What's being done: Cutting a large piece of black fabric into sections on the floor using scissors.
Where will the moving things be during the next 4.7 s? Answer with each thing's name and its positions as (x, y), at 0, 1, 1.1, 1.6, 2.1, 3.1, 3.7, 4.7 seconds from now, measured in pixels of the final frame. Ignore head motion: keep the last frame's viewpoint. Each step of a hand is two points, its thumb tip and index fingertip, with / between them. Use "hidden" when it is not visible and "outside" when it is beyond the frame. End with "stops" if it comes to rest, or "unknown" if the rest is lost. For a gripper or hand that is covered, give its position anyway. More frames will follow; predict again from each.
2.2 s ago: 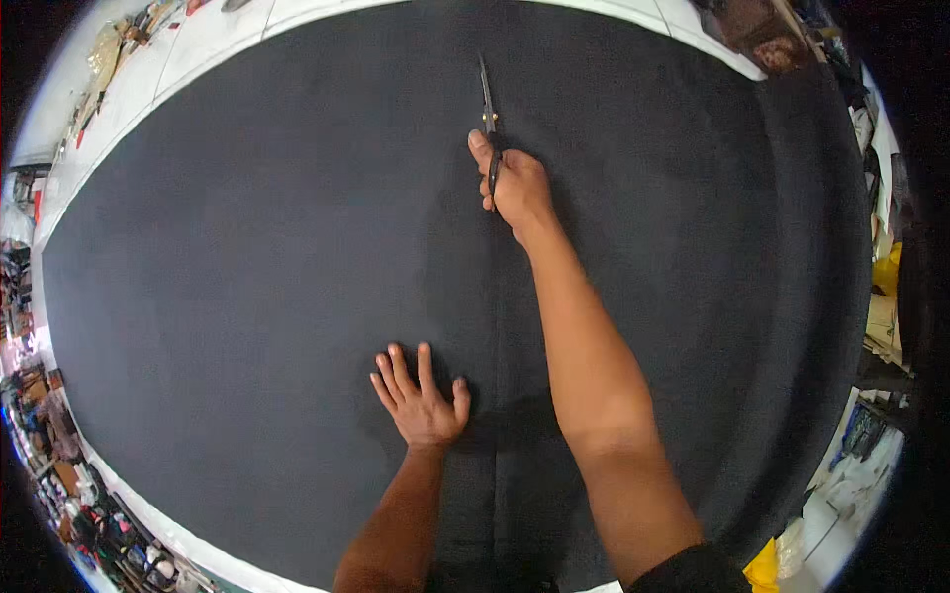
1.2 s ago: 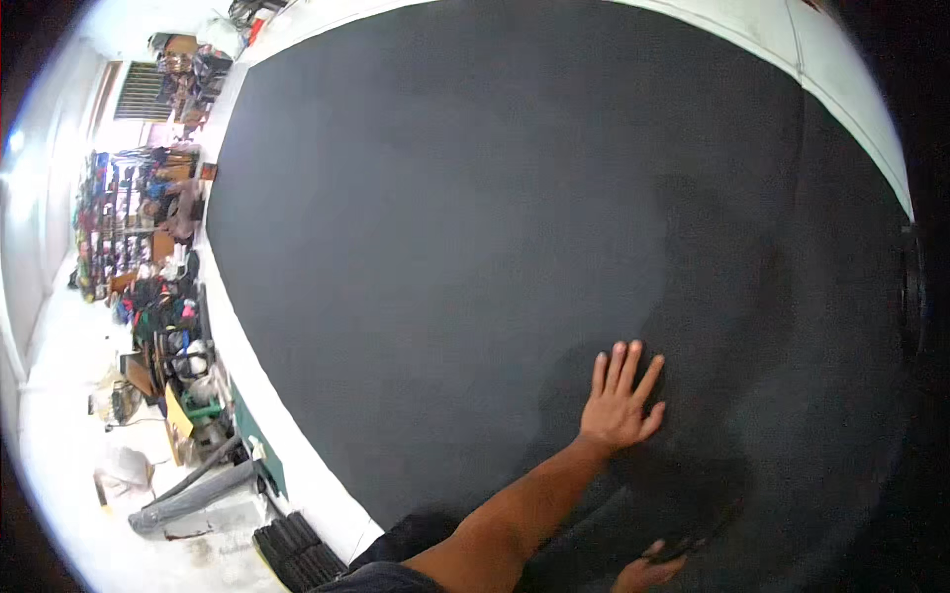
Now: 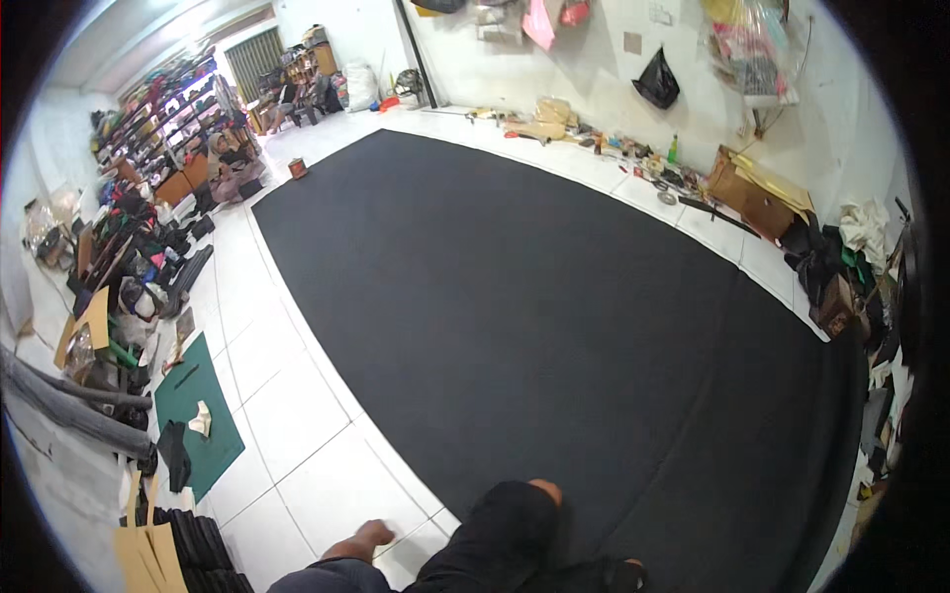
long black fabric sheet attached to a roll: (764, 452) (764, 452) (764, 452) (789, 433) (839, 394) (823, 401) (846, 310) (693, 259)
left hand: (394, 536)/(385, 533) (480, 541)/(476, 508) (465, 549)/(460, 514) outside/(424, 592) (576, 583)/(557, 572) unknown

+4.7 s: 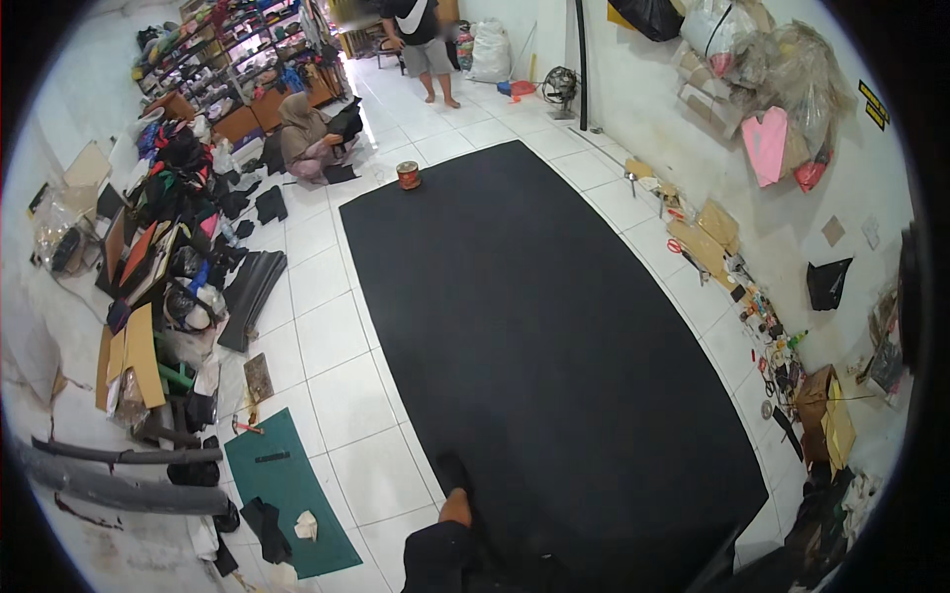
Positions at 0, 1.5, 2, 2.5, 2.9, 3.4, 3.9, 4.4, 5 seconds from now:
long black fabric sheet attached to a roll: (727, 571) (526, 84) (522, 53) (518, 34) (516, 23) (463, 34) (453, 62) (456, 171) (453, 178)
left hand: (464, 506)/(465, 504) (385, 219)/(387, 227) (450, 127)/(448, 132) (420, 130)/(418, 136) (469, 78)/(468, 79) (463, 92)/(467, 96) (441, 101)/(440, 105) (477, 136)/(482, 139) (491, 181)/(493, 179)
right hand: outside (573, 261)/(580, 268) (517, 184)/(529, 194) (517, 123)/(528, 131) (488, 110)/(487, 120) (437, 88)/(433, 92) (404, 89)/(399, 90) (378, 158)/(378, 157) (374, 186)/(374, 187)

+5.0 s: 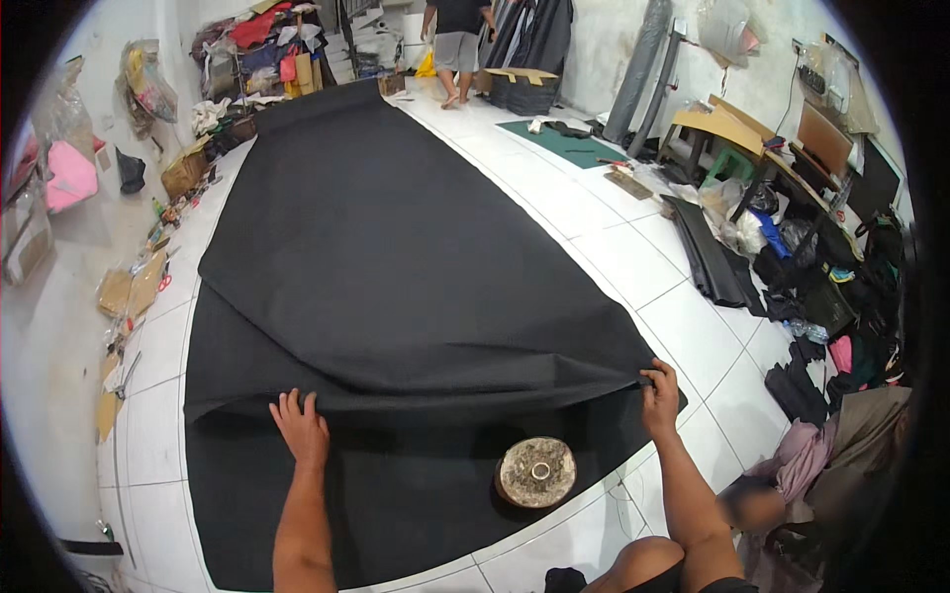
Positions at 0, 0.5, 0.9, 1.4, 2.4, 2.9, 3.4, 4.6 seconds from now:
long black fabric sheet attached to a roll: (393, 252) (384, 297) (368, 317) (362, 322) (416, 374) (415, 363) (428, 346) (430, 345)
round red tin can with crusty lid: (536, 473) (536, 473) (536, 473) (550, 481) (518, 579) (515, 591) stops
left hand: (318, 420)/(308, 395) (332, 557)/(324, 543) (338, 573)/(333, 559) (310, 586)/(288, 589) (321, 567)/(324, 563) (304, 563)/(305, 559) (284, 572)/(270, 558) (292, 569)/(302, 569)
right hand: (647, 389)/(644, 375) (668, 394)/(664, 373) (667, 400)/(662, 393) (571, 481)/(583, 455) (518, 585)/(522, 567) (544, 502)/(565, 513) (571, 468)/(565, 482) (594, 461)/(595, 472)

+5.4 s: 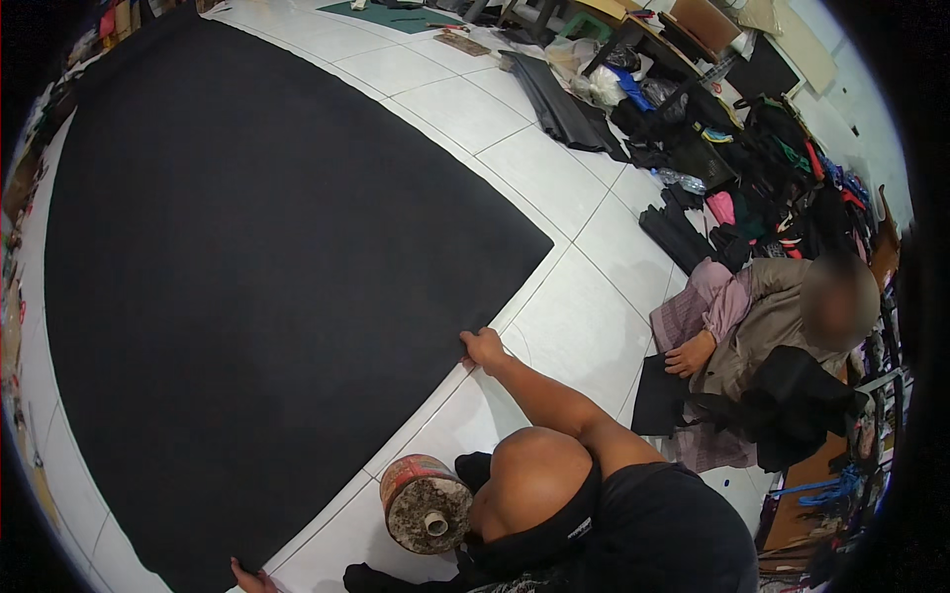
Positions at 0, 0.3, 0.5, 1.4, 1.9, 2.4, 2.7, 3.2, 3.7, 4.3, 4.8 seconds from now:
long black fabric sheet attached to a roll: (249, 255) (234, 257) (227, 251) (190, 311) (165, 300) (202, 254) (222, 240) (257, 236) (275, 229) (280, 231) (286, 235)
left hand: (232, 558)/(241, 553) (239, 558)/(245, 552) (243, 552)/(246, 546) (220, 567)/(216, 571) outside (316, 527)/(296, 507) (306, 532)/(288, 514) (303, 539)/(285, 521) stops
right hand: (462, 333)/(467, 343) (467, 334)/(483, 320) (443, 375)/(442, 348) (460, 356)/(460, 332) (437, 370)/(439, 340) (441, 357)/(442, 336) (474, 297)/(476, 281) (525, 232)/(537, 228) (529, 232)/(542, 230) (527, 232)/(537, 226) (537, 229)/(540, 228)

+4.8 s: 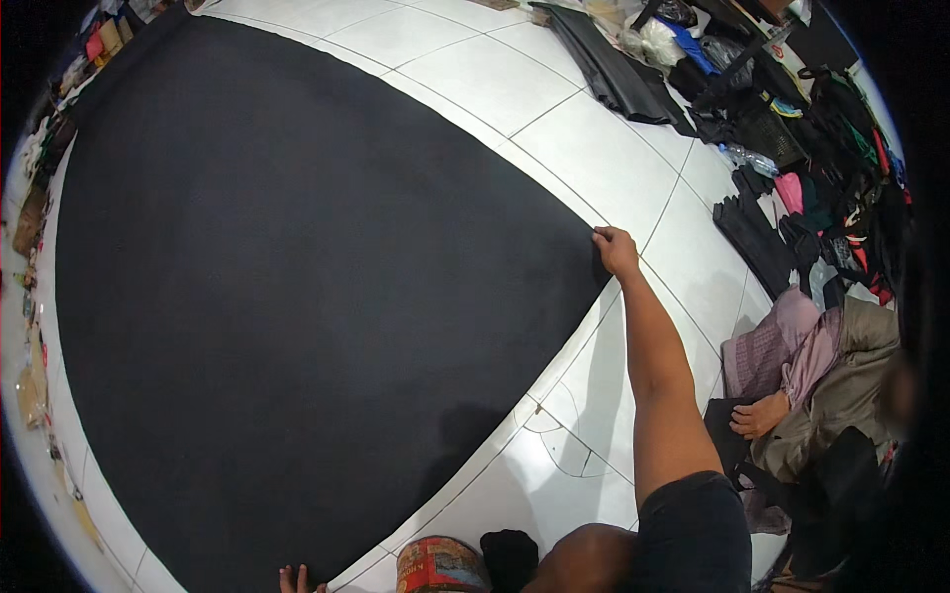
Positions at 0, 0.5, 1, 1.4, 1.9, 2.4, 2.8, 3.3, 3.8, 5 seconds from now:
long black fabric sheet attached to a roll: (275, 267) (275, 267) (255, 274) (243, 281) (274, 268) (235, 233) stops
round red tin can with crusty lid: (441, 568) (441, 568) (441, 568) (441, 568) (441, 568) (441, 568) (432, 592) outside (277, 564) hidden
left hand: (322, 586)/(304, 569) (317, 587)/(301, 569) (323, 585)/(305, 567) (324, 587)/(305, 569) (318, 587)/(300, 569) (323, 591)/(302, 571) (320, 568)/(294, 554) (323, 561)/(290, 543) (333, 579)/(298, 560) unknown
right hand: (595, 234)/(598, 231) (595, 238)/(595, 233) (602, 241)/(602, 234) (596, 244)/(596, 239) (608, 251)/(608, 243) (527, 380)/(533, 355) outside/(459, 590) (448, 588)/(442, 566) (347, 518)/(356, 496) (765, 302)/(751, 300)

